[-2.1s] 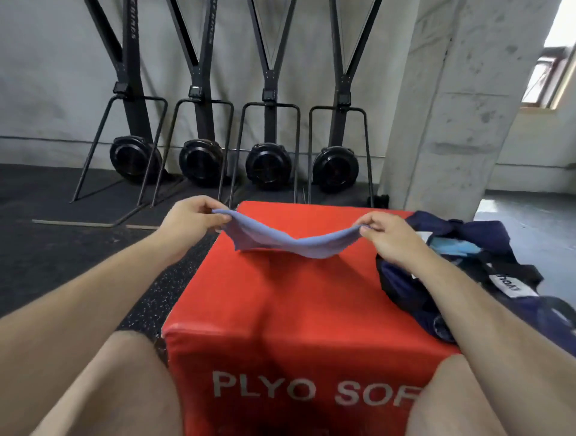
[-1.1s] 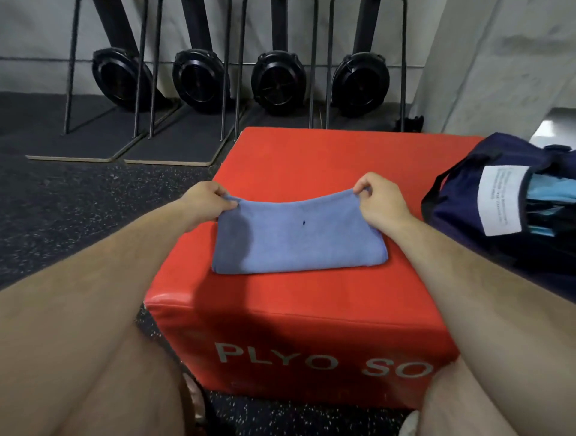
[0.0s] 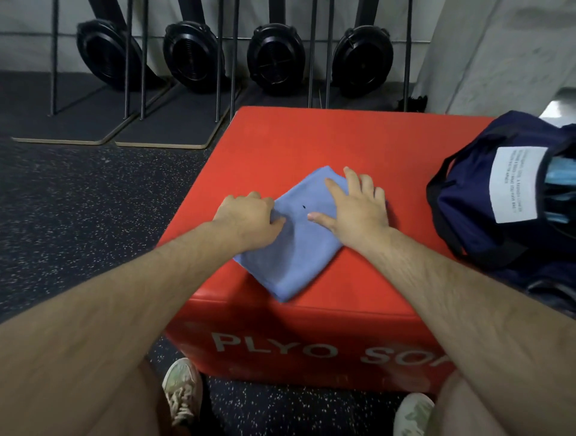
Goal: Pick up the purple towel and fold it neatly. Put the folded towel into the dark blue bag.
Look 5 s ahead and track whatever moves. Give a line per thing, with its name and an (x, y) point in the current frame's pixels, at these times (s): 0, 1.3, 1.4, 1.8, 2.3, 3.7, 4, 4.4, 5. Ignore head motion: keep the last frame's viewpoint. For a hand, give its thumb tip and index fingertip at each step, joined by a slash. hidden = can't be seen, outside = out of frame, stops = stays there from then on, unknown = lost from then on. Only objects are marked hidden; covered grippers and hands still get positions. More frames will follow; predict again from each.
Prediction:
purple towel: (297, 232) (344, 252) (343, 244) (342, 231) (345, 233) (367, 238) (373, 218) (409, 195) (479, 154)
left hand: (282, 215)/(267, 211) (319, 251)/(310, 243) (323, 227)/(317, 223) (321, 208)/(320, 193) (359, 249)/(345, 223) (369, 267)/(364, 210) (376, 240)/(350, 217) (418, 216)/(394, 196) (444, 157)/(416, 120)
right hand: (310, 215)/(329, 181) (382, 250)/(382, 247) (385, 228)/(381, 222) (379, 211)/(376, 203) (360, 279)/(367, 245) (363, 247)/(378, 219) (378, 227)/(389, 188) (409, 182)/(408, 172) (501, 140)/(514, 134)

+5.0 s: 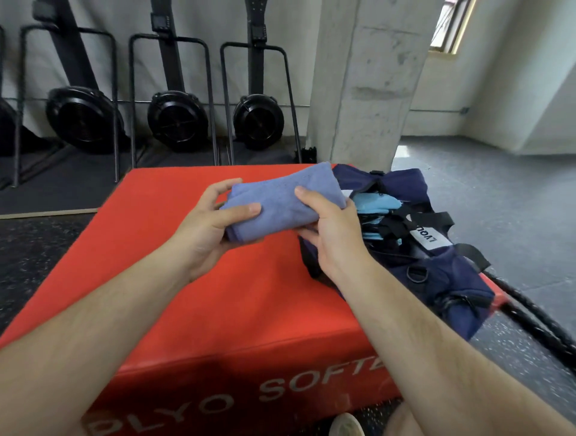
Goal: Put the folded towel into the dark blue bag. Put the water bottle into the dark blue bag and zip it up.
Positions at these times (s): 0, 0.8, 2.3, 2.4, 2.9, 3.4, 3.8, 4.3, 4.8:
purple towel: (284, 204) (411, 184) (383, 208) (382, 208) (375, 189) (370, 178) (370, 178) hidden hidden
dark blue duffel bag: (396, 243) (396, 243) (379, 248) (379, 248) (370, 241) (369, 233) (362, 242) (302, 239) (232, 240)
left hand: (261, 208)/(246, 182) (375, 177)/(379, 173) (387, 230)/(395, 209) (387, 232)/(395, 211) (376, 218)/(379, 193) (358, 176)/(350, 183) (336, 177)/(306, 178) (288, 177)/(259, 169) (196, 209)/(176, 186)
right hand: (296, 192)/(316, 186) (433, 180)/(458, 173) (418, 248)/(426, 230) (419, 239)/(430, 228) (387, 198)/(385, 197) (387, 206)/(390, 192) (391, 195)/(408, 200) (315, 182)/(327, 180) (215, 202)/(217, 181)

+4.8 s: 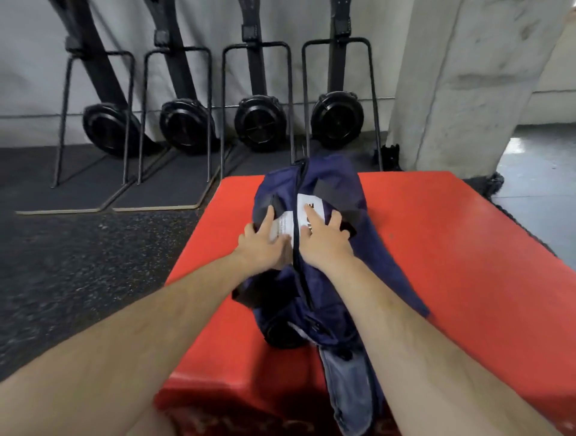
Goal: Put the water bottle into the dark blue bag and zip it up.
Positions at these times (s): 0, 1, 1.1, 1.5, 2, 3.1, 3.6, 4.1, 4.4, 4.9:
dark blue duffel bag: (311, 252) (315, 230) (315, 230) (315, 230) (315, 230) (315, 230) (307, 226) (316, 218) (313, 221) (313, 222)
clear water bottle: hidden outside outside outside outside (325, 344) (400, 366) (343, 359) (345, 358) (347, 356)
left hand: (286, 232)/(268, 207) outside outside outside outside (315, 303)/(303, 258) (319, 338)/(330, 306) (322, 266)/(328, 254) (320, 290)/(318, 270) (323, 275)/(318, 272)
right hand: (305, 227)/(306, 204) outside outside outside outside (305, 339)/(346, 242) (372, 348)/(419, 269) (317, 344)/(362, 276) (323, 350)/(363, 294) (325, 347)/(366, 290)

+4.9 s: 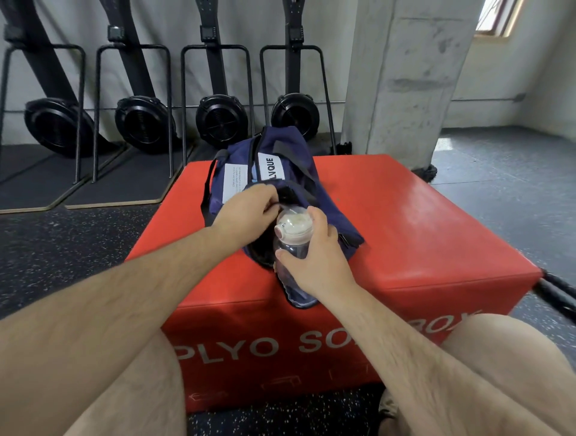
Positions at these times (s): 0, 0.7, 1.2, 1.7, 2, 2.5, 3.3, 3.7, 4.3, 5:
dark blue duffel bag: (275, 198) (277, 194) (276, 202) (274, 207) (290, 221) (318, 241) (322, 241) (320, 242) (313, 240) (315, 240)
clear water bottle: (293, 245) (281, 212) hidden hidden hidden hidden hidden hidden hidden hidden
left hand: (276, 203)/(273, 203) (264, 202)/(265, 199) (276, 219)/(267, 224) (256, 191)/(253, 195) (254, 150)/(254, 153) (240, 132)/(245, 134) (241, 151)/(247, 147) (238, 150)/(242, 149) (245, 139)/(253, 135) (236, 140)/(241, 141)
right hand: (279, 251)/(308, 207) (274, 220)/(293, 207) (272, 243)/(283, 255) (267, 210)/(276, 199) (263, 149)/(266, 155) (247, 126)/(257, 127) (252, 148)/(253, 149) (249, 150)/(253, 150) (245, 125)/(244, 128) (238, 141)/(239, 147)

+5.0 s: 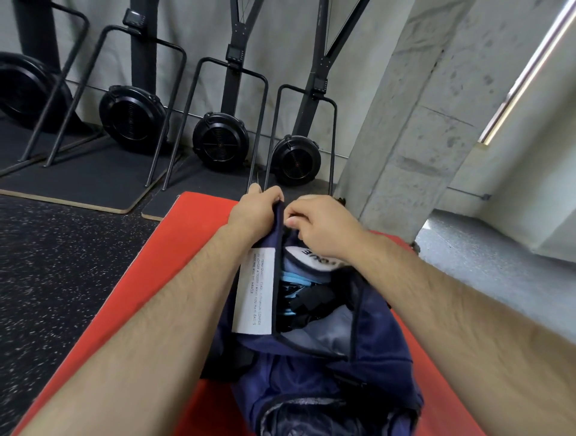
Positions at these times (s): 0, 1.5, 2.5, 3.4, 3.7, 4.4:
dark blue duffel bag: (311, 319) (314, 330) (327, 347) (339, 345) stops
left hand: (275, 208)/(281, 209) (319, 296)/(337, 290) (326, 286)/(334, 291) outside/(389, 433) outside/(412, 412) (434, 417)/(428, 392)
right hand: (289, 220)/(288, 228) (349, 296)/(343, 299) (393, 356)/(382, 351) (446, 424)/(437, 431) (415, 425)/outside outside

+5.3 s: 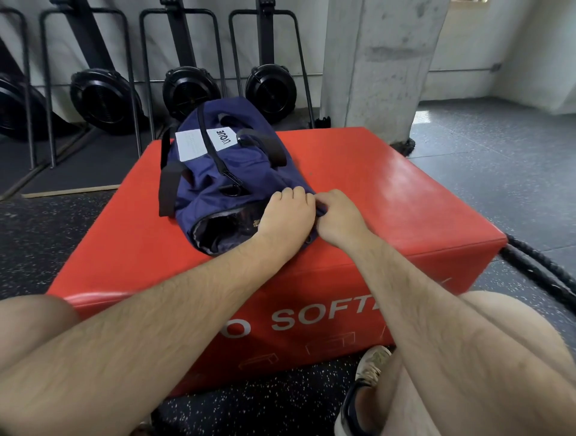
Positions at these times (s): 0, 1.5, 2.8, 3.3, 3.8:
dark blue duffel bag: (236, 177) (224, 168) (227, 168) (232, 174) (242, 172)
left hand: (300, 220)/(297, 224) (216, 191)/(222, 190) (216, 213)/(209, 223) (234, 237)/(228, 244) (239, 245)/(232, 251)
right hand: (319, 217)/(308, 219) (297, 173)/(293, 170) (233, 203)/(224, 204) (245, 232)/(238, 224) (249, 210)/(240, 207)

